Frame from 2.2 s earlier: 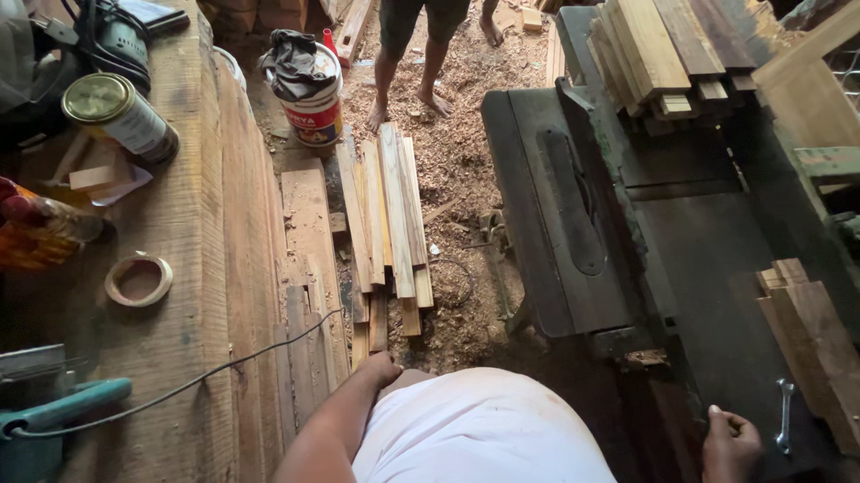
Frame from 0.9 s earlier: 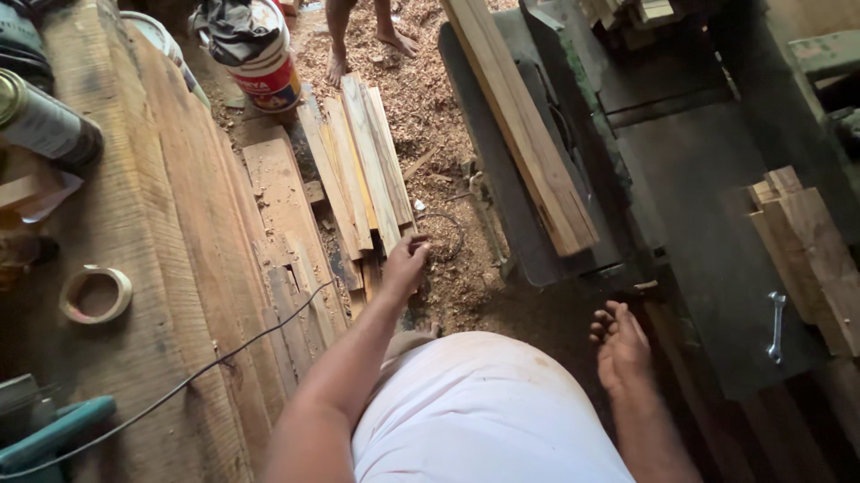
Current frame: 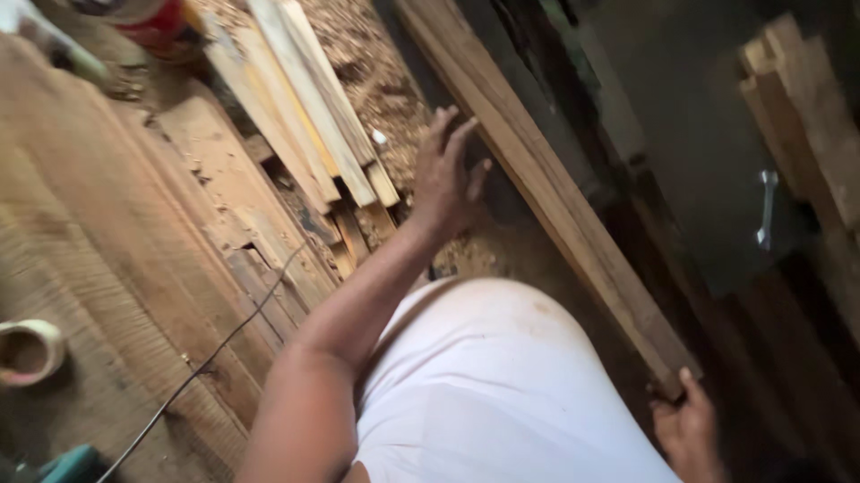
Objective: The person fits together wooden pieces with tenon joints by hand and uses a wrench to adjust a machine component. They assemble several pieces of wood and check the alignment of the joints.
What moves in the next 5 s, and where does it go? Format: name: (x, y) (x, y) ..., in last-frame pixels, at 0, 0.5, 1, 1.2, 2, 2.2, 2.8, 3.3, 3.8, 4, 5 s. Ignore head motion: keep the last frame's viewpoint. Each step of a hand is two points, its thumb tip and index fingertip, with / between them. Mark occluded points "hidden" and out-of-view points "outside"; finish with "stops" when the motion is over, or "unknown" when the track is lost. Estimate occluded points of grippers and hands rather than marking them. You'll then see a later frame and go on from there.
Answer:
long wooden plank: (544, 181) (614, 246) (598, 210) (566, 137) (535, 87) (527, 46) (481, 5) outside outside outside (334, 39)
silver open-ended wrench: (766, 209) (766, 209) (766, 209) (766, 209) (766, 209) (766, 209) (766, 209) (766, 209) (766, 209) (754, 206) (700, 191)
left hand: (485, 162)/(473, 119) (549, 254)/(575, 192) (576, 215)/(552, 129) (541, 135)/(510, 45) (490, 47)/outside (490, 48)/outside (453, 3)/outside (412, 24)/outside (410, 55)/(365, 13) (420, 72)/(381, 30) (502, 205)/(531, 167)
right hand: (684, 371)/(673, 365) (771, 435)/(728, 434) (730, 415)/(695, 417) (675, 355)/(666, 363) (650, 259)/(677, 249) (578, 238)/(577, 207) (545, 180)/(539, 146) (486, 88)/(478, 50) outside outside (691, 202)/(704, 208)

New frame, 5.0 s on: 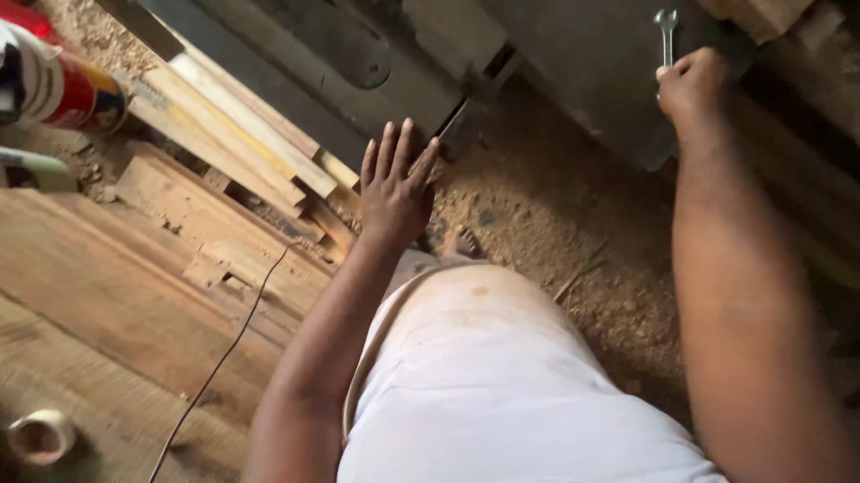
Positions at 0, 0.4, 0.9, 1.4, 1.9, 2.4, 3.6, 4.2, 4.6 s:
silver open-ended wrench: (666, 56) (562, 178) (494, 205) (488, 206) (507, 199) hidden (522, 213) (521, 211) (528, 198)
left hand: (429, 187)/(434, 138) (432, 166)/(438, 147) (433, 173)/(435, 145) (434, 177)/(438, 149) (438, 188)/(453, 146) (435, 189)/(449, 149) (437, 176)/(463, 148) (439, 187)/(468, 148) (452, 173)/(472, 139)
right hand: (658, 75)/(677, 75) (554, 197)/(560, 172) (489, 195)/(497, 170) (486, 185)/(483, 172) (483, 196)/(495, 174) (510, 174)/(515, 171) (488, 192)/(483, 207) (492, 191)/(485, 202) (498, 186)/(495, 196)

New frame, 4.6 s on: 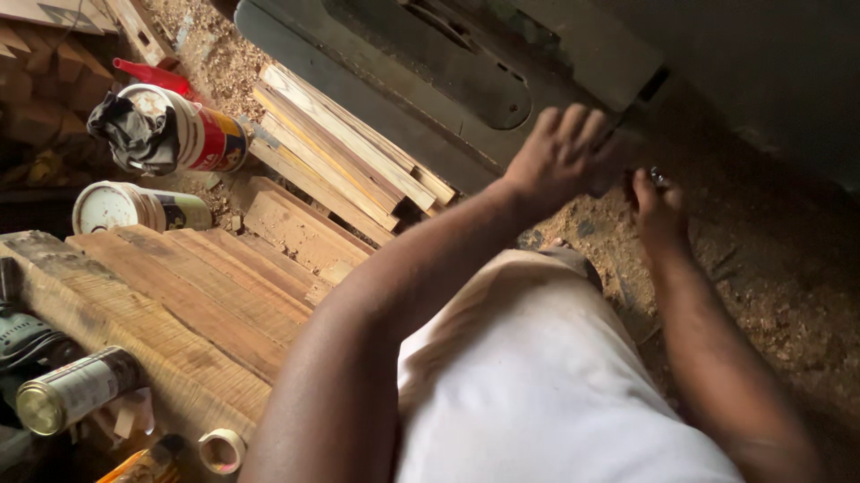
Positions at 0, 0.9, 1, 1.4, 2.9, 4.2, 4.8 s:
silver open-ended wrench: (658, 182) (646, 207) (658, 180) (660, 183) (670, 190) (647, 222) (673, 194)
left hand: (596, 171)/(618, 132) (619, 163)/(651, 83) (609, 161)/(647, 83) (596, 166)/(639, 89) (578, 183)/(632, 73) (570, 178)/(625, 82) (574, 178)/(631, 75)
right hand: (641, 177)/(636, 188) (641, 169)/(626, 183) (639, 175)/(629, 192) (632, 176)/(621, 188) (624, 162)/(603, 165) (604, 196)/(587, 195) (622, 173)/(604, 169)

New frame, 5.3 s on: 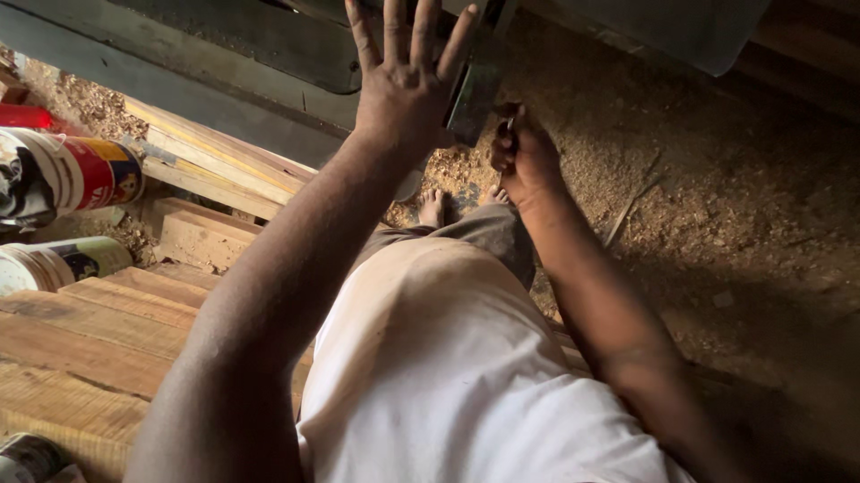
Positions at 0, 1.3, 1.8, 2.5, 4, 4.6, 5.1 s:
silver open-ended wrench: (508, 137) outside stops
wide wooden board with tenons: hidden outside outside outside (307, 32) (568, 48) (655, 67)
left hand: (457, 119)/outside (527, 191)/(488, 175) (586, 174)/(541, 162) (669, 8)/outside (357, 62)/(322, 31) (546, 117)/(410, 19) (613, 194)/(585, 120)
right hand: (521, 107)/(502, 115) outside outside outside (413, 64)/(358, 12) (686, 60)/(621, 59) (716, 84)/(677, 86)

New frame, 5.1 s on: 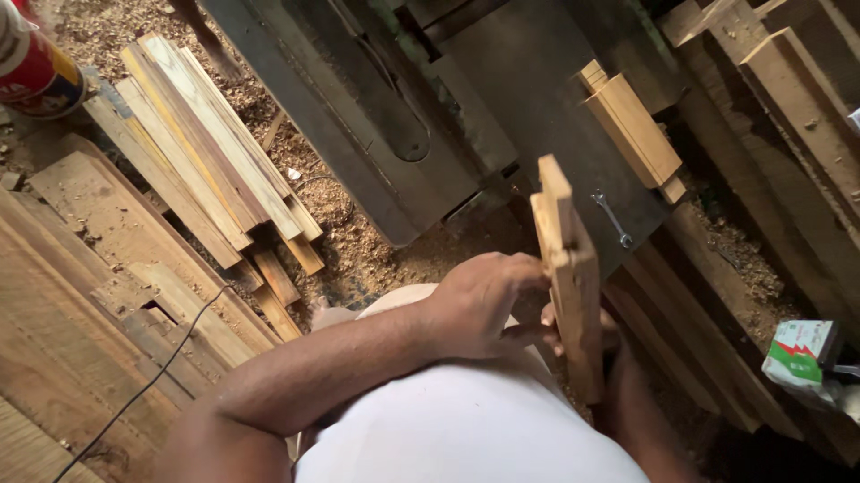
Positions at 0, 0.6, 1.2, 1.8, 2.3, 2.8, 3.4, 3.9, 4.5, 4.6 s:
wide wooden board with tenons: (572, 288) (574, 307) (568, 302) (534, 304) (488, 323) (465, 320) (473, 322) (473, 263) (435, 202) (433, 200)
left hand: (541, 340)/(556, 289) (548, 348)/(554, 319) (546, 351)/(548, 314) (484, 271)/(442, 200) (403, 312)/(387, 288) (368, 322)/(375, 298) (385, 312)/(382, 295) (368, 234)/(351, 197) (440, 267)/(411, 211) (443, 270)/(414, 210)
right hand: (574, 319)/(553, 307) (584, 317)/(557, 307) (575, 306)/(546, 296) (554, 317)/(518, 317) (534, 317)/(526, 337) (516, 308)/(510, 328) (517, 306)/(507, 320) (511, 322)/(492, 262) (449, 266)/(487, 198) (447, 264)/(485, 199)

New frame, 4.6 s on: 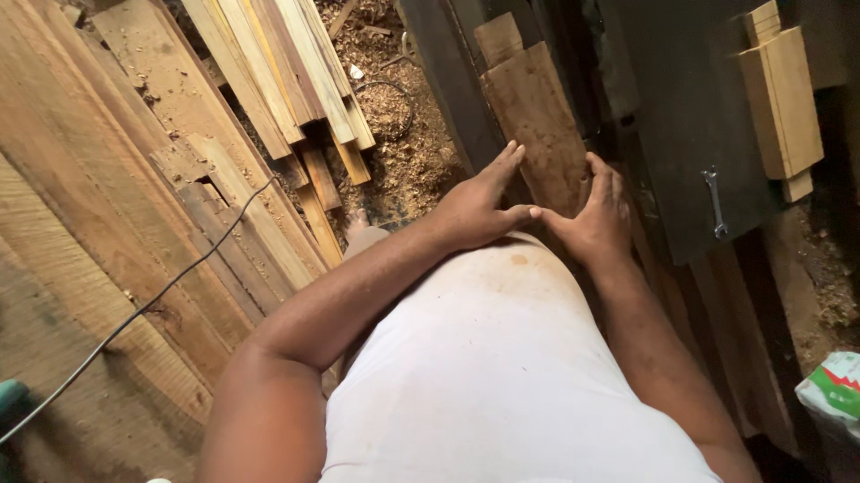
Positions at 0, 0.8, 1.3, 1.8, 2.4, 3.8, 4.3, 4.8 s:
silver open-ended wrench: (715, 204) (715, 204) (715, 204) (715, 204) (715, 204) (666, 212) (549, 231) (534, 218)
wide wooden board with tenons: (543, 137) (569, 159) (565, 178) (560, 179) (545, 176) (450, 42) outside outside
left hand: (536, 215)/(519, 144) (545, 204)/(536, 125) (551, 220)/(551, 146) (546, 225)/(545, 156) (532, 226)/(528, 155) (516, 135)/(525, 15) (588, 163)/(660, 117) (569, 166)/(634, 129)
right hand: (532, 212)/(595, 150) (616, 205)/(592, 207) (585, 238)/(551, 233) (585, 233)/(551, 233) (570, 236)/(543, 231) (684, 194)/(701, 184) (567, 209)/(559, 209) (560, 195)/(556, 186)

